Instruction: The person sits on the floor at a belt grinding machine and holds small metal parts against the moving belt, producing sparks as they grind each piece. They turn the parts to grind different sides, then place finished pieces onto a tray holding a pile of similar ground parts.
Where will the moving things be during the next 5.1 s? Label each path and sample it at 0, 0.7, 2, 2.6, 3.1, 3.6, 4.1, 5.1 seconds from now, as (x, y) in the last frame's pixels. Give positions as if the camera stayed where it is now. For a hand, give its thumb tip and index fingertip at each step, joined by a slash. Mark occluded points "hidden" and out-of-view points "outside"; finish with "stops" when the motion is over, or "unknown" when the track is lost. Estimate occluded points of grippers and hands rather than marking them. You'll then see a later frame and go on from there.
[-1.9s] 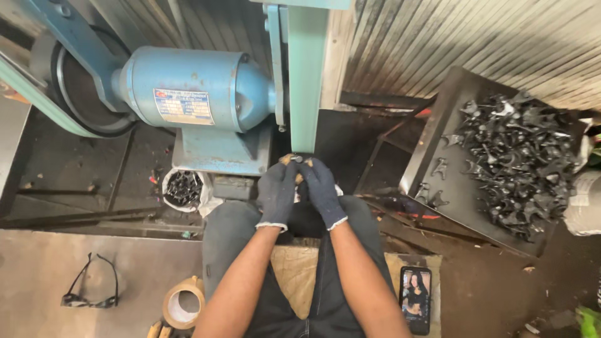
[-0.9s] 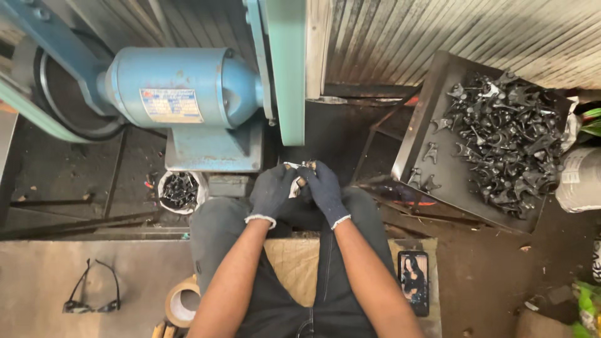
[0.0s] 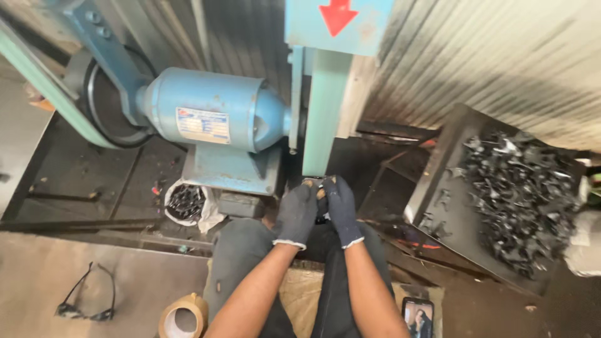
small forked metal part: (319, 181) (318, 199) (318, 193) (318, 205) (317, 183) (322, 195) (335, 193) hidden
small forked metal part: (443, 199) (443, 199) (443, 199) (443, 199) (443, 199) (443, 199) (443, 199) (325, 208)
left hand: (315, 187)/(313, 193) (317, 199)/(314, 200) (310, 192)/(307, 195) (315, 207)/(318, 206) (306, 194)/(309, 193) (315, 194)/(310, 200) (318, 196)/(318, 193) (322, 210)/(319, 189)
right hand: (329, 183)/(325, 185) (315, 216)/(323, 196) (312, 205)/(311, 187) (311, 220)/(309, 197) (312, 191)/(306, 181) (329, 192)/(337, 177) (355, 188)/(357, 178) (327, 213)/(325, 207)

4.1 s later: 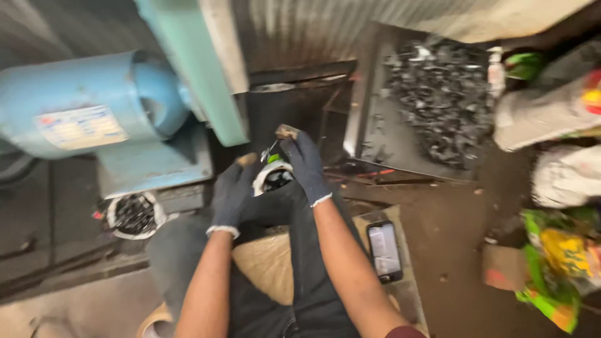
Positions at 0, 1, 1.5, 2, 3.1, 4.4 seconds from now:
small forked metal part: (378, 123) (263, 169) (231, 152) (277, 149) (253, 160) (255, 160)
left hand: (255, 160)/(257, 156) (261, 172)/(252, 152) (228, 156)/(228, 160) (260, 153)/(264, 155) (251, 160)/(249, 158) (249, 164)/(245, 153)
right hand: (289, 139)/(288, 128) (268, 173)/(264, 168) (240, 156)/(238, 153) (281, 157)/(279, 149) (261, 162)/(261, 161) (262, 161)/(257, 159)

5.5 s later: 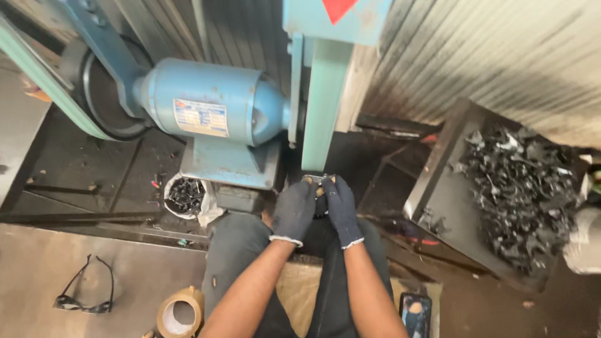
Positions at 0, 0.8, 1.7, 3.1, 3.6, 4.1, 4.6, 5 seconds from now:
small forked metal part: (318, 179) (316, 198) (310, 179) (314, 180) (322, 193) (328, 174) hidden hidden
small forked metal part: (426, 217) (426, 217) (426, 217) (426, 217) (426, 217) (431, 211) (435, 206) (330, 215)
left hand: (316, 181)/(312, 184) (316, 202)/(309, 188) (307, 191)/(304, 182) (311, 193)/(313, 189) (317, 194)/(313, 200) (329, 203)/(336, 184) (337, 224)/(334, 217) (326, 213)/(328, 199)
right hand: (328, 180)/(325, 180) (311, 217)/(317, 195) (310, 180)/(303, 179) (308, 179)/(305, 178) (329, 189)/(339, 173) (336, 169)/(335, 162) (429, 204)/(444, 199) (320, 225)/(336, 206)

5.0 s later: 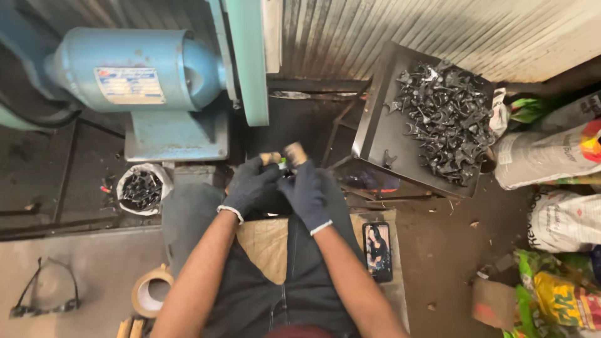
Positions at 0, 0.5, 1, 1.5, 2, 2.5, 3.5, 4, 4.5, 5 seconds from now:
small forked metal part: (285, 167) (268, 146) (263, 140) (270, 146) (287, 138) (264, 137) (266, 144) (263, 146) (267, 139) (274, 134)
left hand: (280, 167)/(281, 155) (260, 155)/(254, 153) (258, 143)/(258, 146) (268, 144)/(264, 145) (273, 147)/(268, 153) (257, 143)/(261, 140) (265, 148)/(262, 140) (254, 149)/(253, 153) (265, 143)/(263, 150) (270, 143)/(270, 150)
right hand: (279, 182)/(290, 161) (274, 154)/(268, 153) (269, 147)/(269, 144) (276, 151)/(270, 146) (291, 145)/(288, 138) (274, 146)/(272, 145) (272, 151)/(273, 147) (267, 151)/(266, 154) (275, 145)/(272, 146) (285, 134)/(282, 136)

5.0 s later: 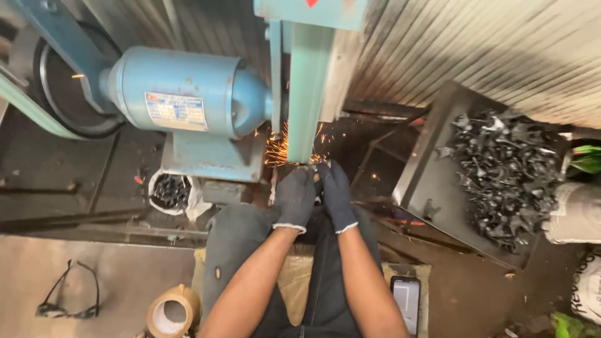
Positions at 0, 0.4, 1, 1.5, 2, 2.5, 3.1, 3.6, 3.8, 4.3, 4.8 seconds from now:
small forked metal part: (313, 166) (304, 191) (296, 182) (305, 175) (298, 169) (298, 174) (309, 181) (315, 159) (321, 164) hidden hidden
small forked metal part: (430, 210) (430, 210) (430, 210) (430, 210) (430, 210) (430, 210) (430, 210) (430, 210) (430, 210) (441, 191) (317, 202)
left hand: (306, 173)/(305, 179) (302, 186)/(300, 185) (291, 188)/(293, 189) (296, 177)/(299, 177) (290, 179)/(289, 176) (290, 176)/(295, 181) (305, 180)/(304, 182) (305, 177)/(313, 171) (318, 186)/(323, 174) (330, 213)/(328, 206) (310, 195)/(307, 174)
right hand: (324, 166)/(319, 166) (301, 205)/(310, 183) (289, 184)/(287, 174) (301, 188)/(295, 171) (295, 174)/(291, 166) (293, 184)/(288, 174) (313, 181)/(314, 169) (319, 150)/(319, 143) (331, 163)/(329, 154) (423, 193)/(445, 185) (319, 201)/(318, 190)

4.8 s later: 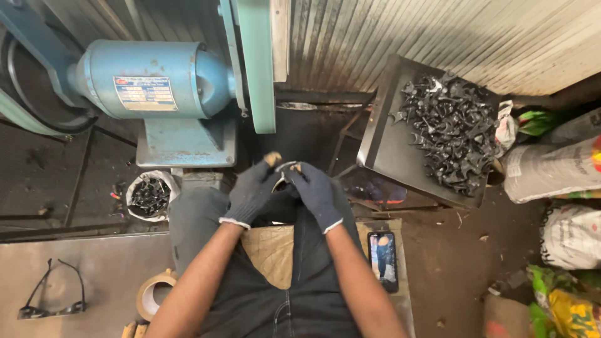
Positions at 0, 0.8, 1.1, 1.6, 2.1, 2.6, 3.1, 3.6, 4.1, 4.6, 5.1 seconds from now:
small forked metal part: (286, 169) (274, 146) (296, 154) (275, 141) (277, 155) (266, 145) (279, 142) (279, 158) (267, 144) (278, 143) (273, 163)
left hand: (281, 167)/(277, 151) (266, 151)/(266, 160) (284, 155)/(283, 162) (273, 151)/(274, 157) (277, 159)/(270, 167) (265, 147)/(264, 157) (271, 152)/(269, 155) (263, 159)/(262, 148) (265, 156)/(264, 157) (277, 150)/(276, 156) (274, 163)/(272, 163)
right hand: (290, 171)/(288, 162) (282, 151)/(278, 150) (297, 162)/(296, 152) (288, 145)/(283, 142) (284, 162)/(281, 160) (272, 157)/(271, 158) (285, 150)/(285, 152) (282, 162)/(278, 158) (272, 149)/(273, 150) (287, 143)/(283, 148) (276, 177)/(283, 161)

